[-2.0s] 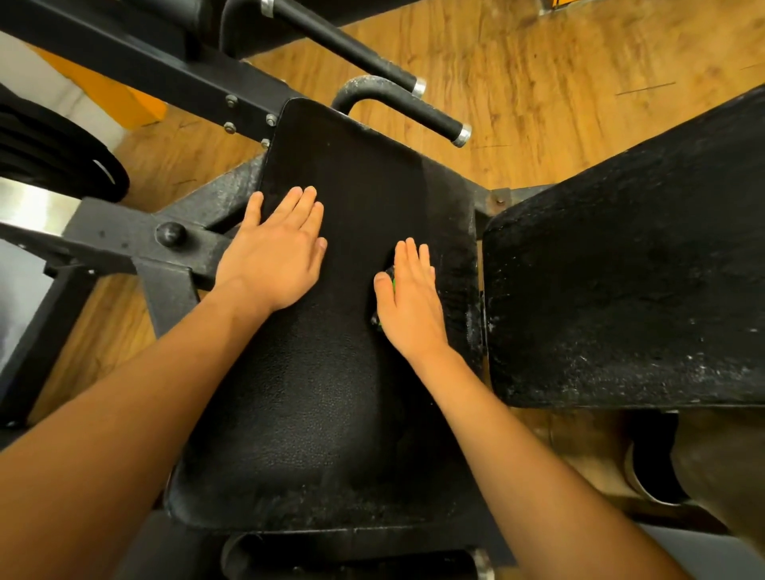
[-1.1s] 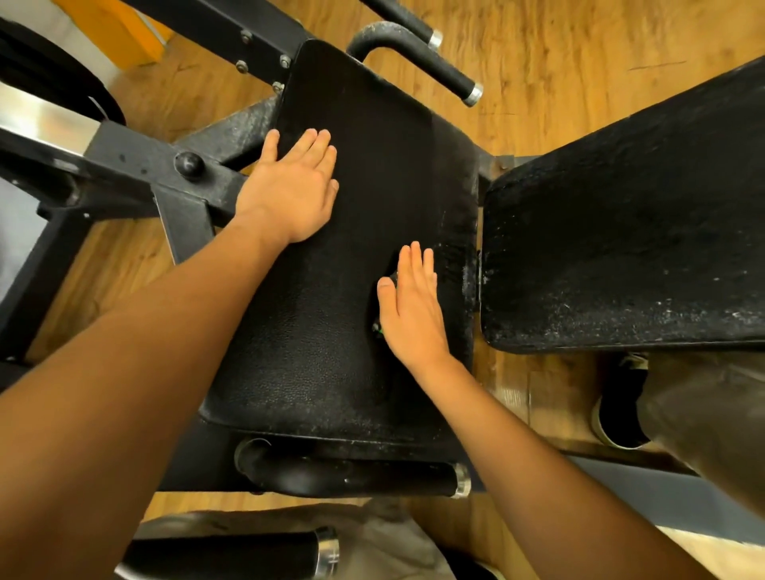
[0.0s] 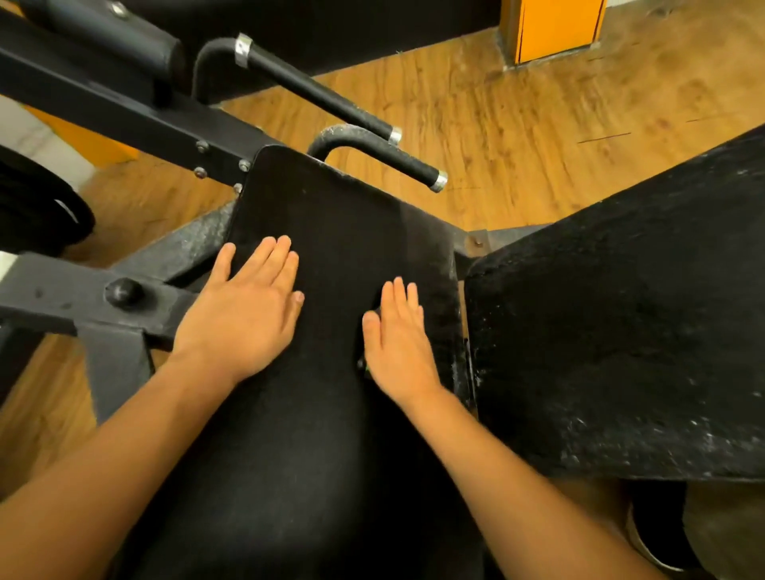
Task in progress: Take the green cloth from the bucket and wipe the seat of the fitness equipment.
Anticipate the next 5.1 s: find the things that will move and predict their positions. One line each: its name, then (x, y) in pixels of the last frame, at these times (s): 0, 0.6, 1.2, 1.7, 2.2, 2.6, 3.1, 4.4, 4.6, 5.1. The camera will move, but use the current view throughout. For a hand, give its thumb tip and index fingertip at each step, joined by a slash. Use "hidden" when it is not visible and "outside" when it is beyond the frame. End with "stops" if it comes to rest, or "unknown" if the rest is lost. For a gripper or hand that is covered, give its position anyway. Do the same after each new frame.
green cloth: (373, 332) (371, 234) (367, 237) (377, 263) (374, 243) (376, 268) (373, 276) (378, 288) (381, 300) (379, 329)
right hand: (373, 307)/(391, 278) (376, 206)/(385, 200) (377, 202)/(384, 205) (377, 243)/(393, 220) (382, 214)/(390, 212) (379, 246)/(396, 224) (379, 246)/(393, 229) (380, 264)/(400, 240) (380, 285)/(400, 256) (380, 304)/(399, 276)

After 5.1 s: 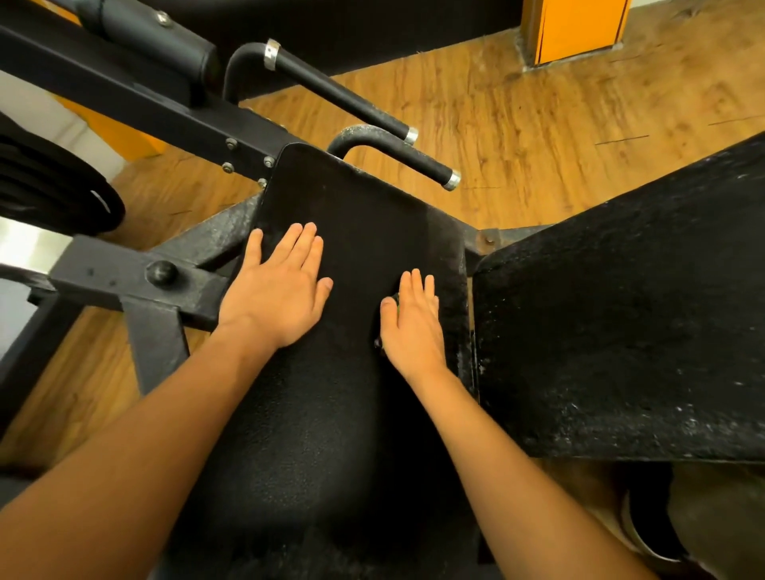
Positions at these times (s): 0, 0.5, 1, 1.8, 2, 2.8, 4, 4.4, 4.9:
green cloth: (390, 318) (389, 349) (390, 338) (383, 464) (383, 471) (393, 251) (395, 235) (402, 241) (415, 259)
right hand: (391, 295)/(410, 270) (391, 340)/(412, 306) (393, 320)/(413, 292) (376, 464)/(402, 408) (376, 469)/(400, 413) (401, 231)/(409, 226) (405, 209)/(414, 201) (406, 211)/(419, 193) (403, 244)/(430, 223)

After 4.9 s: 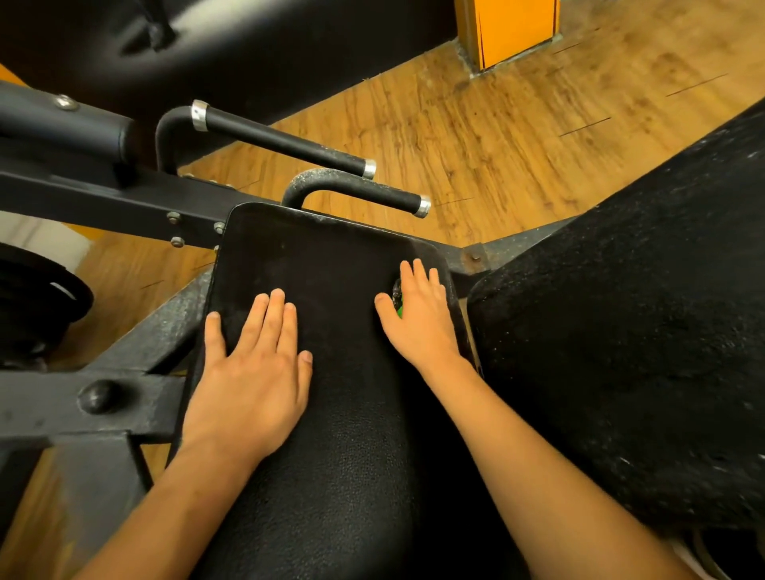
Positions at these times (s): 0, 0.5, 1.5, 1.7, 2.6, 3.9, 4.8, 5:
green cloth: (399, 301) (382, 257) (388, 260) (389, 278) (396, 321) (409, 385) (421, 480) (418, 458)
right hand: (383, 289)/(408, 258) (374, 251)/(387, 229) (380, 251)/(401, 238) (382, 274)/(402, 254) (386, 314)/(409, 287) (397, 377)/(417, 337) (408, 472)/(431, 419) (406, 451)/(426, 402)

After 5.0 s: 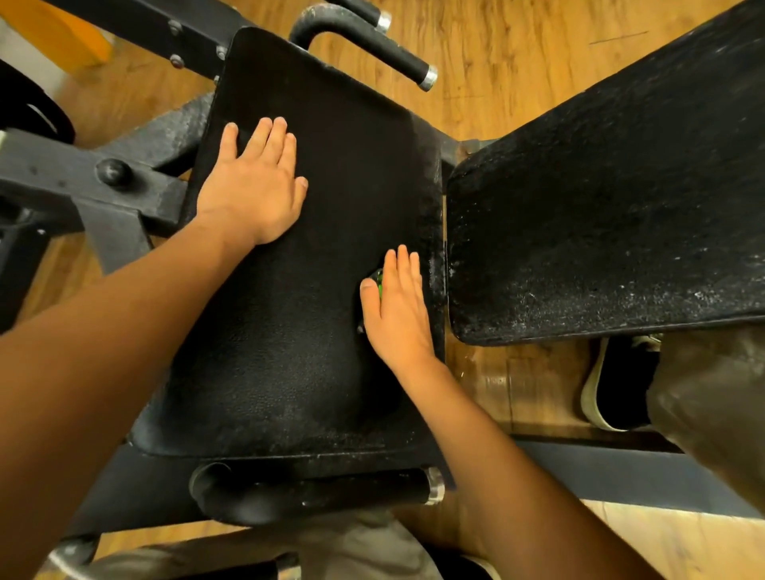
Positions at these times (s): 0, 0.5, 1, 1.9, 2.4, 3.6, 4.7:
green cloth: (379, 287) (377, 327) (372, 368) (388, 149) (388, 156) (387, 144) (393, 146)
right hand: (371, 277)/(394, 249) (369, 324)/(397, 285) (367, 365)/(386, 319) (386, 144)/(404, 128) (386, 149)/(402, 135) (394, 113)/(402, 115) (392, 139)/(402, 134)

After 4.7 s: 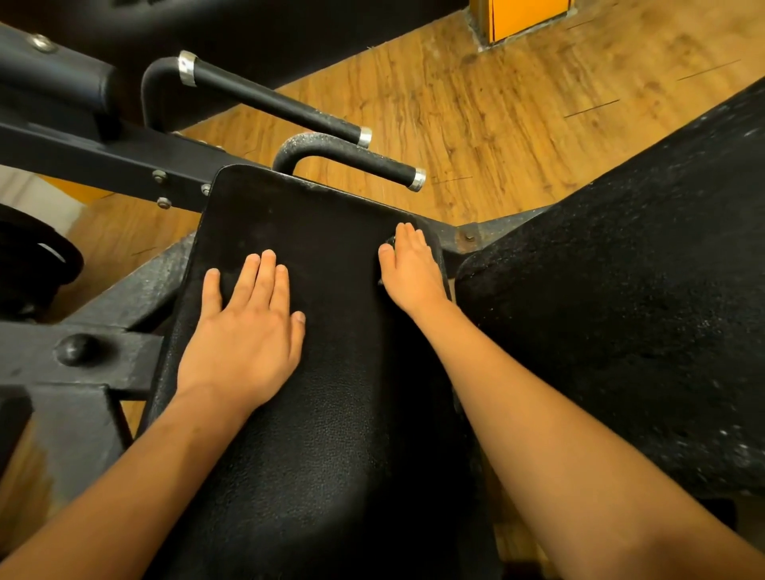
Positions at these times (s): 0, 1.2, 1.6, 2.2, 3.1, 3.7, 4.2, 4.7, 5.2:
green cloth: (390, 251) (394, 314) (394, 348) (395, 390) (415, 491) (397, 348) (388, 246) (388, 289) (392, 269)
left hand: (292, 309)/(269, 270) (300, 306)/(278, 258) (299, 306)/(276, 260) (299, 308)/(275, 262) (299, 307)/(275, 261) (301, 304)/(279, 259) (309, 310)/(284, 271) (310, 312)/(284, 272) (313, 309)/(288, 267)
right hand: (388, 246)/(398, 237) (389, 314)/(410, 283) (392, 343)/(411, 309) (396, 394)/(412, 345) (410, 491)/(429, 430) (393, 344)/(409, 309) (397, 217)/(406, 218) (391, 262)/(404, 239) (398, 237)/(405, 231)

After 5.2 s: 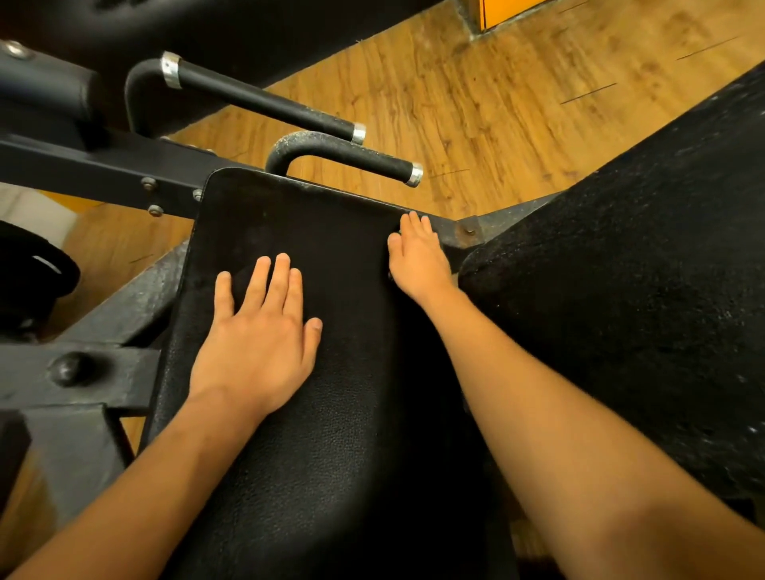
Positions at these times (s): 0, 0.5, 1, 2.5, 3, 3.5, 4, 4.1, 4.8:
green cloth: (392, 268) (397, 292) hidden (415, 446) (428, 450) (429, 421) (435, 479) (439, 504) (425, 365)
right hand: (397, 235)/(404, 229) (402, 263)/(407, 244) (399, 273)/(409, 240) (413, 441)/(418, 385) (426, 454)/(432, 394) (428, 418)/(438, 369) (432, 482)/(439, 417) (434, 513)/(440, 443) (395, 283)/(404, 252)

